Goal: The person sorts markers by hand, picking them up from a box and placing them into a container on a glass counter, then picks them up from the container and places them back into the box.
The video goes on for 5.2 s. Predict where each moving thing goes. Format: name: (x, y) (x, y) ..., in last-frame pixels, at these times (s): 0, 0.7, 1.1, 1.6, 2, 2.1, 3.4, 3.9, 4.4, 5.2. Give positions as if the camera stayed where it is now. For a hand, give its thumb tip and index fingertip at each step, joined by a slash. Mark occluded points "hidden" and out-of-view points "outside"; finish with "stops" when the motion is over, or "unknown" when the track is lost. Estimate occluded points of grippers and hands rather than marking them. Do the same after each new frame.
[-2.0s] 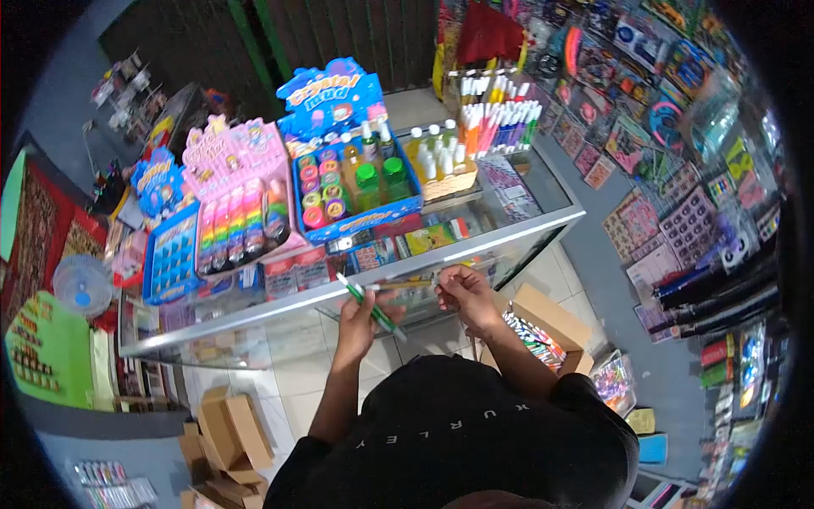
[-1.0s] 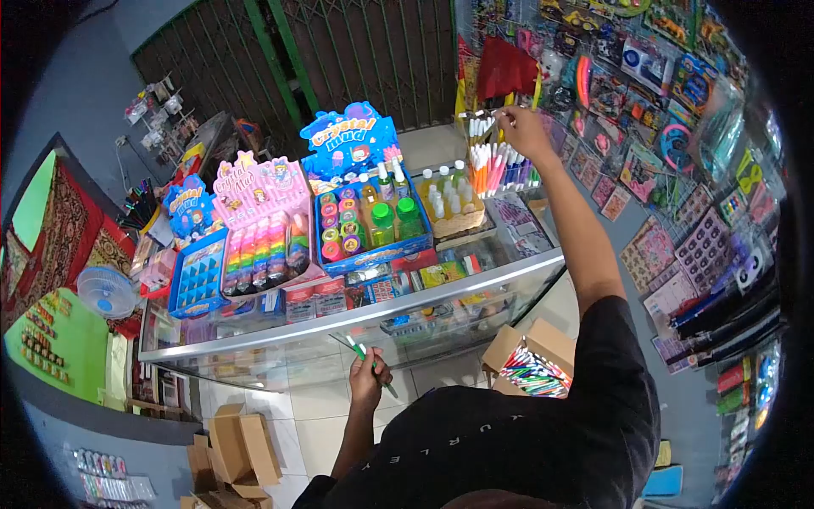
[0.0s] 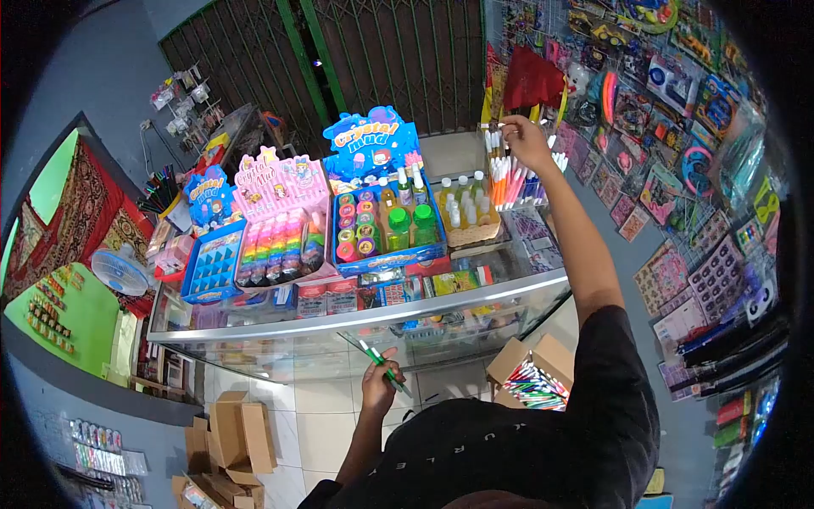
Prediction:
green marker with white cap: (384, 366) (396, 292) (411, 289) (567, 210) (574, 172) (571, 172) hidden hidden hidden hidden
green marker with white cap: (380, 368) (388, 294) (401, 299) (392, 349) (392, 349) (392, 351) (408, 302) (420, 297) (535, 231) (567, 164)
left hand: (386, 361)/(393, 351) (396, 285)/(399, 269) (408, 292)/(412, 270) (390, 340)/(403, 331) (391, 340)/(403, 330) (391, 342)/(402, 332) (401, 292)/(422, 274) (401, 294)/(417, 276) (397, 333)/(400, 318) (392, 355)/(390, 340)
right hand: (508, 131)/(504, 122) (437, 315)/(436, 308) (449, 310)/(448, 304) (590, 224)/(586, 223) (590, 164)/(592, 164) (584, 157)/(586, 158) (443, 322)/(438, 317) (460, 310)/(460, 303) (564, 249)/(557, 253) (578, 148)/(579, 142)

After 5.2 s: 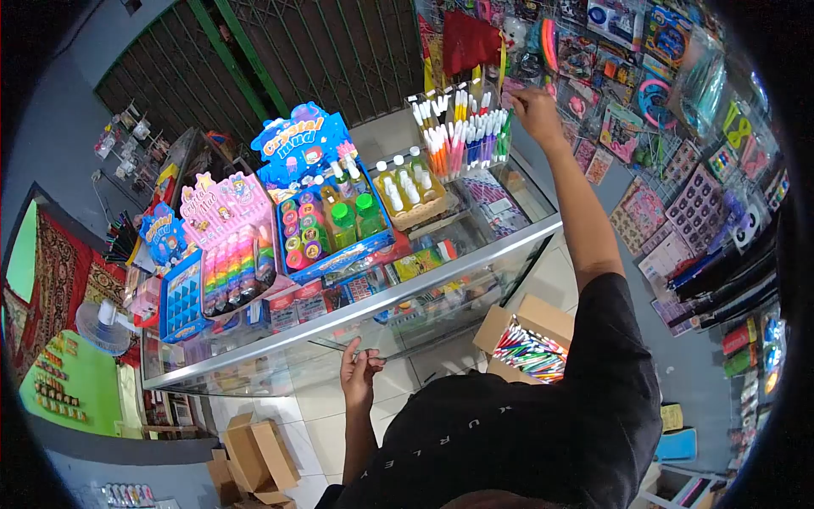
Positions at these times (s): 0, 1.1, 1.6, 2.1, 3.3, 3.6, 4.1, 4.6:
green marker with white cap: (506, 120) (505, 132) (504, 136) hidden hidden hidden hidden hidden
left hand: (362, 354)/(358, 339) (367, 359)/(362, 345) (370, 361)/(366, 347) (384, 355)/(386, 344) (480, 349)/(479, 350) (463, 361)/(459, 362) (462, 372)/(458, 372) (462, 361)/(459, 363)
right hand: (515, 101)/(515, 93) (509, 111)/(510, 110) (510, 123)/(512, 111) (507, 269)/(517, 276) (531, 372)/(532, 372) (539, 346)/(537, 337) (521, 337)/(521, 335) (541, 350)/(540, 341)

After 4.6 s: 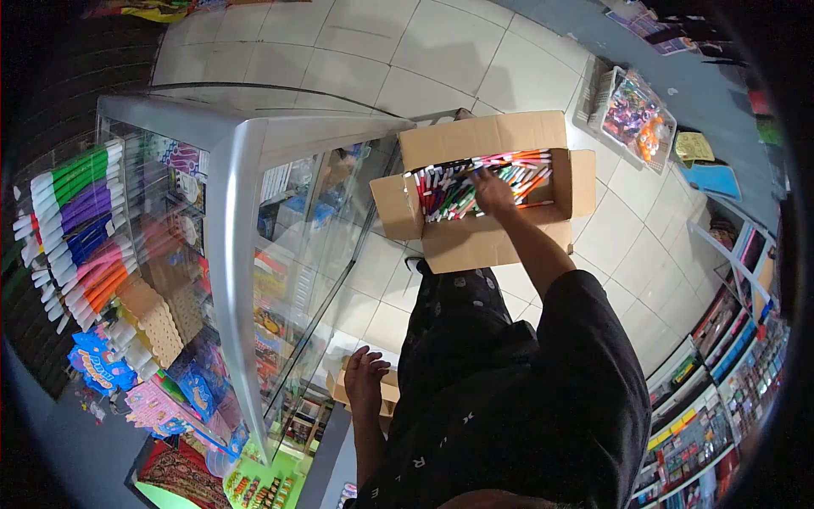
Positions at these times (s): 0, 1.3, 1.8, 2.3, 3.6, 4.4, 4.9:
brown marker with white cap: hidden hidden hidden (283, 439) (271, 454) (213, 449) (206, 398)
black marker with white cap: (481, 176) (447, 206) (291, 339) (260, 434) (230, 484) (259, 445) (276, 436)
orange marker with white cap: hidden hidden (337, 365) (296, 436) (233, 484) (262, 448) (277, 439)
left hand: (364, 357)/(366, 348) (325, 359)/(328, 342) (299, 398)/(295, 375) (271, 430)/(271, 412) (225, 490)/(212, 476) (255, 446)/(260, 441) (272, 436)/(276, 432)
right hand: (479, 186)/(471, 172) (448, 225)/(452, 213) (314, 358)/(317, 348) (279, 444)/(288, 437) (261, 456)/(261, 447) (223, 457)/(220, 456) (238, 418)/(185, 378)

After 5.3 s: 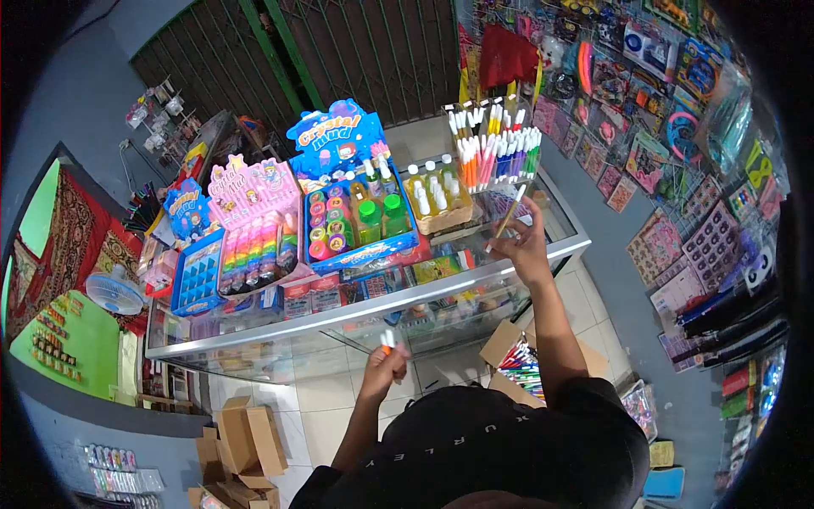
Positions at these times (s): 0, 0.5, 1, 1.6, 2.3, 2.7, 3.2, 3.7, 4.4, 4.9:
brown marker with white cap: (507, 216) (495, 209) (495, 152) (488, 109) (465, 116) hidden hidden hidden hidden hidden
black marker with white cap: (394, 346) hidden hidden hidden hidden hidden (386, 299) (397, 303) (506, 165) (488, 114)
orange marker with white cap: (387, 351) (493, 409) hidden hidden (481, 412) (441, 372) (382, 309) (386, 314) (499, 414) (501, 406)
left hand: (402, 348)/(407, 356) (494, 419)/(511, 408) (497, 425)/(510, 421) (486, 423)/(505, 415) (480, 415)/(487, 412) (436, 335)/(446, 345) (365, 282)/(391, 266) (383, 293)/(406, 280) (499, 418)/(512, 411) (502, 413)/(522, 399)
right hand: (497, 243)/(522, 199) (483, 234)/(508, 191) (490, 162)/(499, 134) (478, 119)/(477, 121) (472, 109)/(474, 95) (467, 169)/(472, 160) (415, 321)/(414, 315) (415, 329)/(415, 314) (510, 162)/(515, 161) (489, 116)/(495, 111)

